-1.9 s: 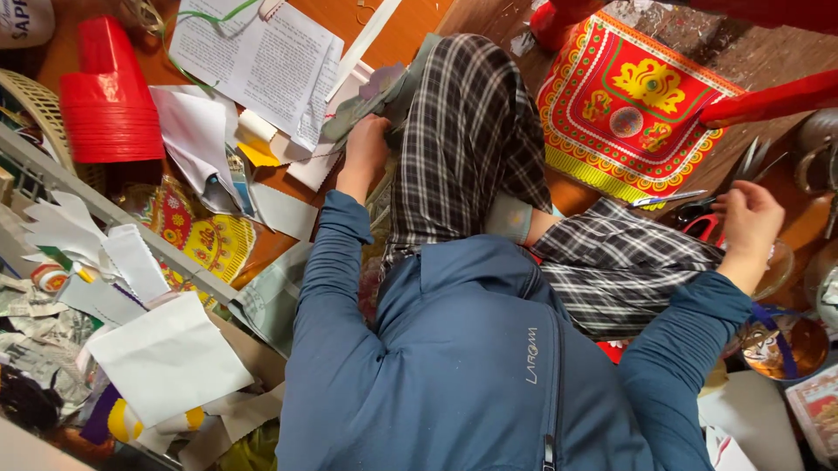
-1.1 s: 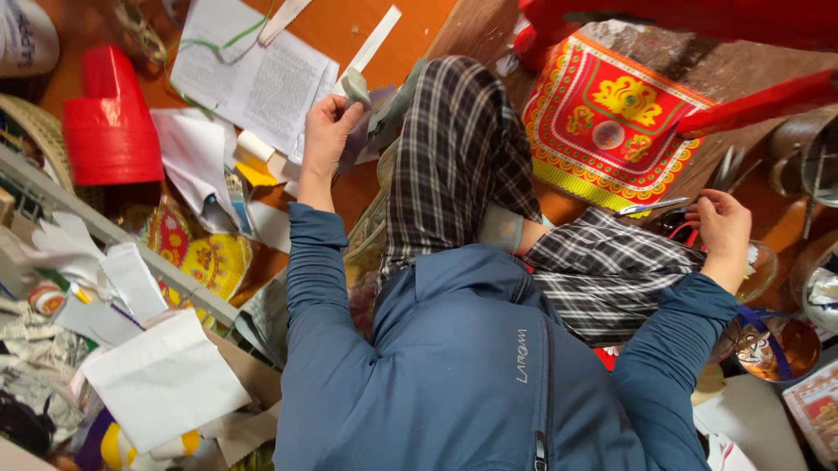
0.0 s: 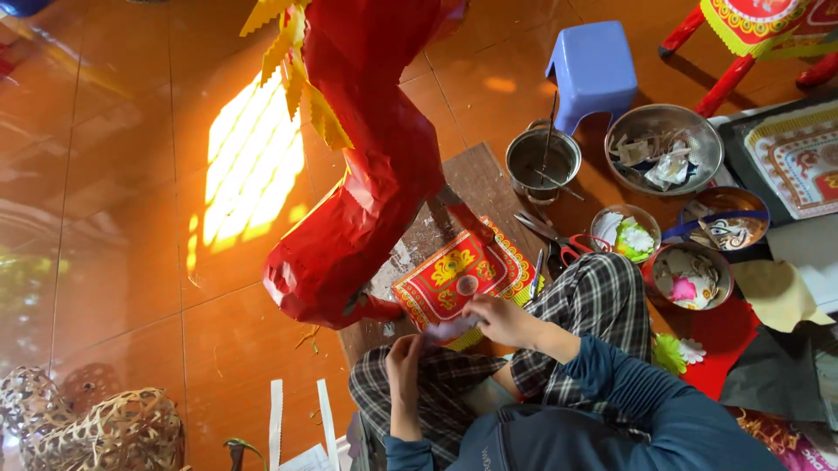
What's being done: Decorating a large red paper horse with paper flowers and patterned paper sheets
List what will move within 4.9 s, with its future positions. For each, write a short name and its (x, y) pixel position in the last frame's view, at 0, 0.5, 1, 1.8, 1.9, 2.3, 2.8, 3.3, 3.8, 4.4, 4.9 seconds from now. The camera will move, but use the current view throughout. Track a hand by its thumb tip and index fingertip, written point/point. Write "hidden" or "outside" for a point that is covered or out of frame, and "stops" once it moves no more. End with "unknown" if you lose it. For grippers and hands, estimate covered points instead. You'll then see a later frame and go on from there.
gray-purple paper cutout: (449, 328) (436, 324) (445, 345) (464, 303) (464, 305) (475, 315) (474, 318) (477, 317) (468, 304) (461, 289) (463, 287)
left hand: (421, 334)/(420, 333) (445, 322)/(450, 322) (441, 332)/(443, 329) (446, 310)/(437, 300) (451, 301)/(443, 283) (466, 301)/(460, 285) (467, 308)/(460, 284) (473, 312)/(464, 283) (484, 326)/(474, 298) (495, 341)/(490, 319) (498, 350)/(494, 340)
right hand: (481, 325)/(467, 317) (459, 356)/(456, 350) (475, 354)/(473, 344) (484, 329)/(469, 318) (484, 328)/(468, 318) (488, 326)/(469, 319) (482, 331)/(473, 322) (488, 335)/(487, 328) (493, 351)/(499, 351) (477, 299)/(490, 299) (480, 305)/(466, 284)

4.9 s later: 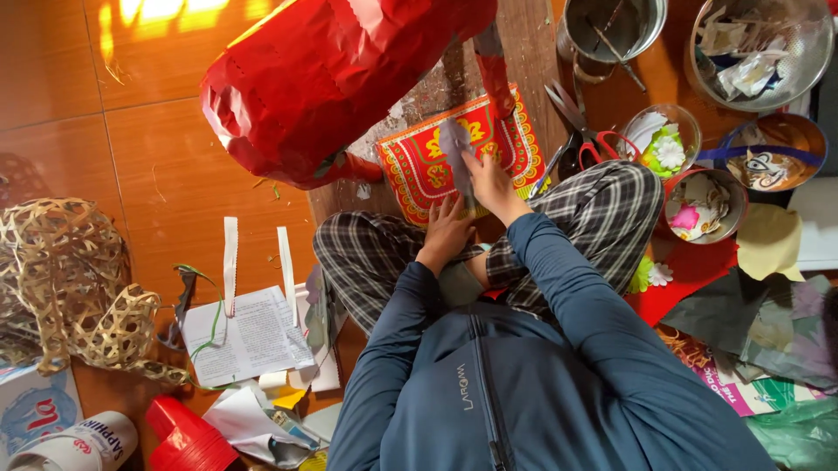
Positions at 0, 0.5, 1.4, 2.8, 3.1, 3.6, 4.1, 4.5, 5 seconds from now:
gray-purple paper cutout: (456, 152) (452, 152) (462, 152) (447, 187) (437, 206) (417, 164) (411, 146) (398, 135) (400, 137)
red and yellow patterned paper sheet: (461, 157) (472, 170) (476, 171) (455, 213) (414, 267) (356, 225) (336, 205) (320, 186) (354, 156)
left hand: (477, 227)/(474, 216) (411, 194)/(400, 164) (425, 172)/(418, 163) (381, 180)/(387, 178) (383, 208)/(390, 202) (297, 186)/(297, 192) (294, 173)/(294, 184) (292, 177)/(290, 191) (382, 73)/(317, 25)
right hand: (470, 177)/(462, 150) (468, 173)/(461, 144) (422, 191)/(429, 194) (406, 257)/(415, 249) (444, 182)/(423, 177) (506, 76)/(508, 70) (480, 46)/(497, 55) (473, 38)/(490, 52) (475, 37)/(475, 35)

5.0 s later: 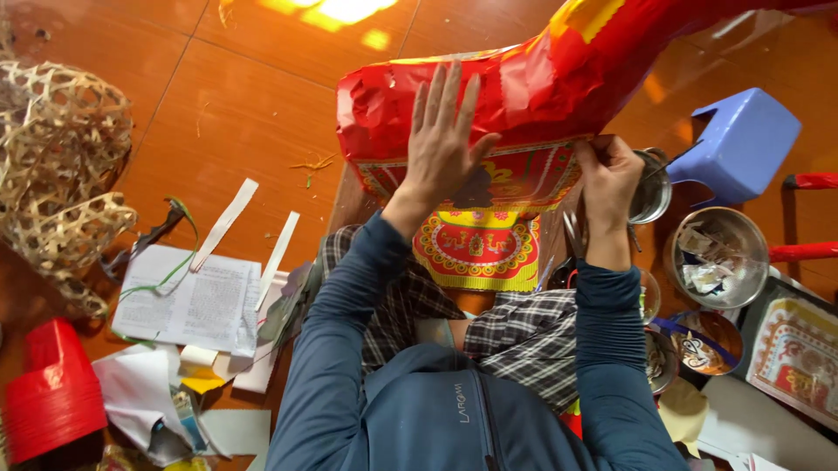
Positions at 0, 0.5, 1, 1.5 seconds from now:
red and yellow patterned paper sheet: (487, 178) (486, 177) (510, 170) (516, 171)
left hand: (502, 134)/(477, 77) (497, 118)/(466, 78) (507, 112)/(477, 74) (509, 113)/(487, 65)
right hand: (580, 146)/(581, 144) (559, 150)/(660, 83) (572, 131)/(671, 63) (624, 121)/(692, 84)

